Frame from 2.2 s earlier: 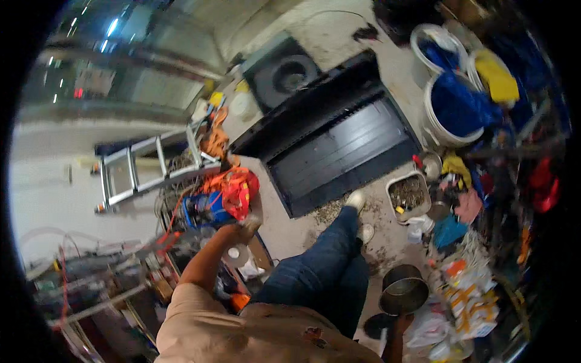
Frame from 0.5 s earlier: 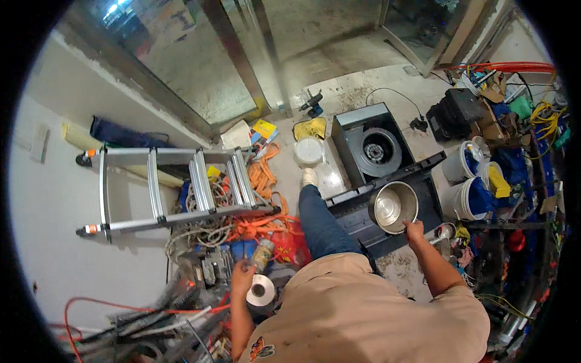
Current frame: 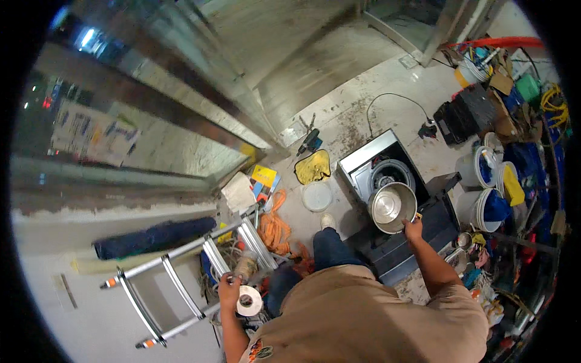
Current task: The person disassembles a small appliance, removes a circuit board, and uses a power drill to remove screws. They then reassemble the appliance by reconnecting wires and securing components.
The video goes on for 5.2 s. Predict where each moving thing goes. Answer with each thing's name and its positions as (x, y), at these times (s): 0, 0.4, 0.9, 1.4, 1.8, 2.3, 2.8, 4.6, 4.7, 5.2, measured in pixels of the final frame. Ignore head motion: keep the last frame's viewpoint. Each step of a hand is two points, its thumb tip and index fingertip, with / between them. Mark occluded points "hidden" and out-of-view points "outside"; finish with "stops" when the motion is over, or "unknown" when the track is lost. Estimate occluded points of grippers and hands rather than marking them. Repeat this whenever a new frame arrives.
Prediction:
steel pot: (392, 208) (419, 215) (420, 187) (425, 114) (427, 114) (428, 103) (395, 93) (394, 127) (395, 129) (398, 118)
white tape roll: (248, 300) (249, 213) (304, 103) (314, 55) (343, 34) (407, 36) (420, 79) hidden hidden hidden
small clear jar: (245, 267) (266, 176) (330, 90) (339, 55) (371, 38) (430, 47) (432, 94) hidden hidden hidden
yellow circuit board with wires: hidden hidden hidden hidden hidden hidden hidden (457, 110) (477, 98) (477, 95)
left hand: (239, 278)/(232, 277) (253, 183)/(248, 181) (318, 86)/(313, 88) (332, 48)/(328, 51) (364, 31)/(361, 31) (426, 42)/(426, 41) (431, 90)/(433, 91) (403, 127)/(402, 128) (404, 127)/(404, 131) (408, 121)/(408, 127)
right hand: (403, 222)/(406, 218) (424, 232)/(424, 233) (419, 200)/(420, 201) (428, 120)/(429, 123) (426, 120)/(426, 123) (427, 108)/(427, 112) (390, 92)/(390, 97) (451, 108)/(448, 110) (476, 100)/(472, 100) (449, 96)/(456, 102)

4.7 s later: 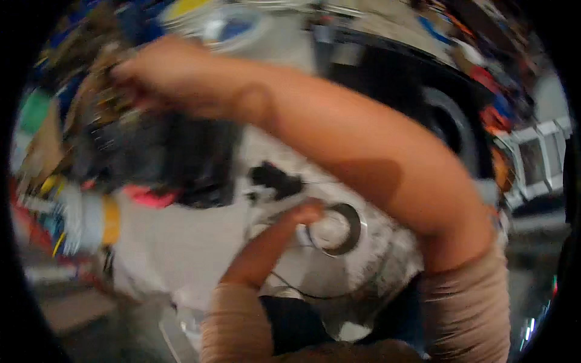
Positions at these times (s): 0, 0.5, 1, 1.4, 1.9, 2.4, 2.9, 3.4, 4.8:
steel pot: (335, 229) (322, 246) (334, 246) (345, 241) (345, 246) (376, 217) hidden hidden hidden
black range hood: (418, 104) (418, 104) (418, 104) (423, 148) (428, 151) (443, 151) (444, 156) (450, 147) (450, 147)
yellow circuit board with wires: (107, 91) (104, 120) stops
left hand: (313, 221)/(315, 215) (305, 227)/(310, 217) (320, 232)/(321, 229) (333, 229)/(331, 226) (331, 243)/(327, 238) (370, 220)/(364, 218) (364, 223)/(360, 220) (367, 215)/(364, 210) (385, 249)/(386, 244)
right hand: (121, 80)/(132, 100) (226, 200)/(207, 149) (477, 225)/(461, 226) (470, 204)/(460, 197) (474, 199)/(465, 191) (510, 168)/(501, 160) (503, 167)/(494, 157) (492, 198)/(485, 189) (481, 184)/(485, 176)

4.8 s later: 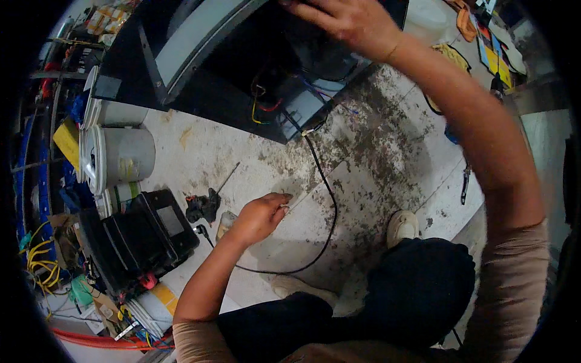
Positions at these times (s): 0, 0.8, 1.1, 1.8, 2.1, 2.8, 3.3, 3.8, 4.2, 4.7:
yellow circuit board with wires: (89, 272) (89, 272) (89, 272) (89, 272) (88, 271) (97, 255) (172, 230) (235, 195) (284, 169) (327, 182)
small black capacitor: hidden hidden hidden hidden hidden hidden (198, 242) (219, 233) (233, 226) (248, 219)
left hand: (285, 210)/(288, 200) (274, 208)/(277, 195) (187, 224)/(183, 210) (89, 279)/(95, 289) (86, 279)/(90, 282) (76, 242)/(83, 235) (147, 225)/(158, 226) (225, 272)/(225, 250) (246, 240)/(239, 213) (300, 234)/(285, 195)
right hand: (318, 17)/(294, 5) (295, 90)/(269, 82) (312, 75)/(288, 67) (348, 51)/(308, 42) (332, 65)/(299, 56) (324, 108)/(295, 105) (219, 212)/(225, 193) (223, 184)/(216, 204) (248, 160)/(238, 187) (313, 163)/(297, 196)

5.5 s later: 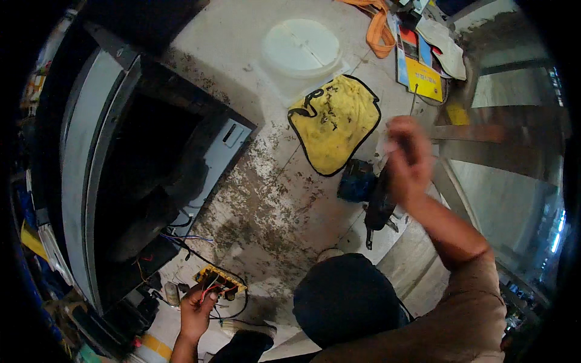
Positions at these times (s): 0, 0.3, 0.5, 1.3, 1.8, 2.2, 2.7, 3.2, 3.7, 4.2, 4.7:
yellow circuit board with wires: (221, 282) (222, 279) (184, 316) (58, 263) (65, 253) (61, 266) stops
cordless power drill: (374, 191) (381, 182) (380, 181) (392, 174) (371, 194) (388, 177) (381, 164) (385, 219) (375, 237) (394, 212) (392, 197)
left hand: (214, 295)/(217, 294) (217, 293)/(218, 291) (156, 328)/(141, 314) (34, 249)/(38, 251) (36, 239)/(35, 232) unknown
right hand: (381, 162)/(385, 141) (381, 198)/(391, 176) (354, 195)/(367, 177) (379, 174)/(383, 161) (354, 202)/(359, 187) (375, 176)/(380, 164) (369, 163)/(373, 150) (375, 235)/(373, 218) (369, 260)/(363, 242) (386, 225)/(385, 217) (385, 206)/(387, 197)

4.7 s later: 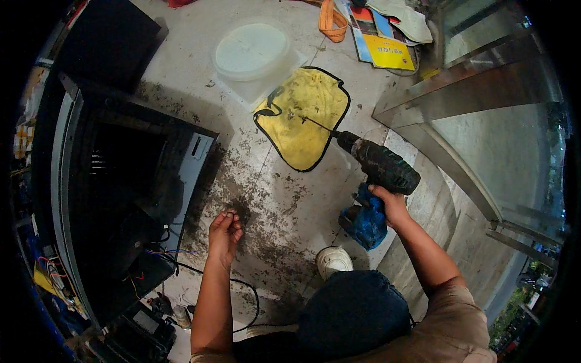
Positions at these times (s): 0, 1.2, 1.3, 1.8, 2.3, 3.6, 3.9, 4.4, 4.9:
cordless power drill: (377, 177) (363, 222) (368, 213) (370, 153) (379, 164) (384, 164) (379, 191) (336, 244) (322, 254)
left hand: (230, 214)/(233, 212) (228, 201)/(232, 204) (226, 205)/(229, 208) (223, 232)/(226, 230) (225, 231)/(228, 229) (224, 233)/(227, 231) (226, 233)/(229, 230) (202, 240)/(205, 239) (195, 254)/(198, 254)
right hand: (372, 189)/(373, 179) (365, 245)/(357, 231) (367, 232)/(362, 219) (362, 162)/(362, 154) (370, 174)/(371, 166) (376, 173)/(379, 165) (374, 208)/(374, 200) (339, 265)/(330, 246) (330, 278)/(318, 259)

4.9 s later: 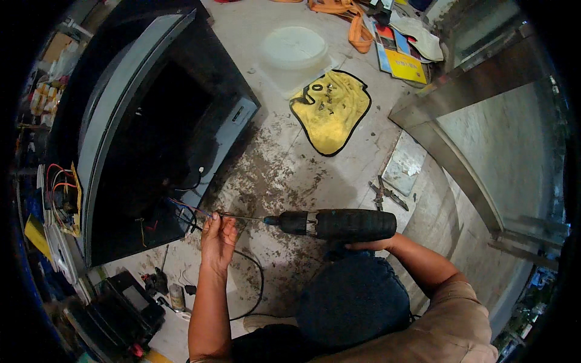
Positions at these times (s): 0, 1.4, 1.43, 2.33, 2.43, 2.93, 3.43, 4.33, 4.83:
cordless power drill: (340, 227) (355, 190) (355, 189) (352, 203) stops
left hand: (215, 215)/(218, 216) (245, 218)/(251, 222) (245, 221)/(250, 225) (196, 256)/(205, 251) (193, 261)/(202, 255) (189, 271)/(197, 268) (186, 277)/(195, 274) (184, 289)/(191, 282) (80, 284)/(87, 276)
right hand: (346, 251)/(336, 231) (348, 206)/(347, 184) (347, 206)/(346, 184) (391, 163)/(393, 141) (355, 146)/(352, 124) (175, 232)/(161, 228) (146, 230)/(133, 228) (160, 187)/(159, 185) (160, 200)/(157, 194)

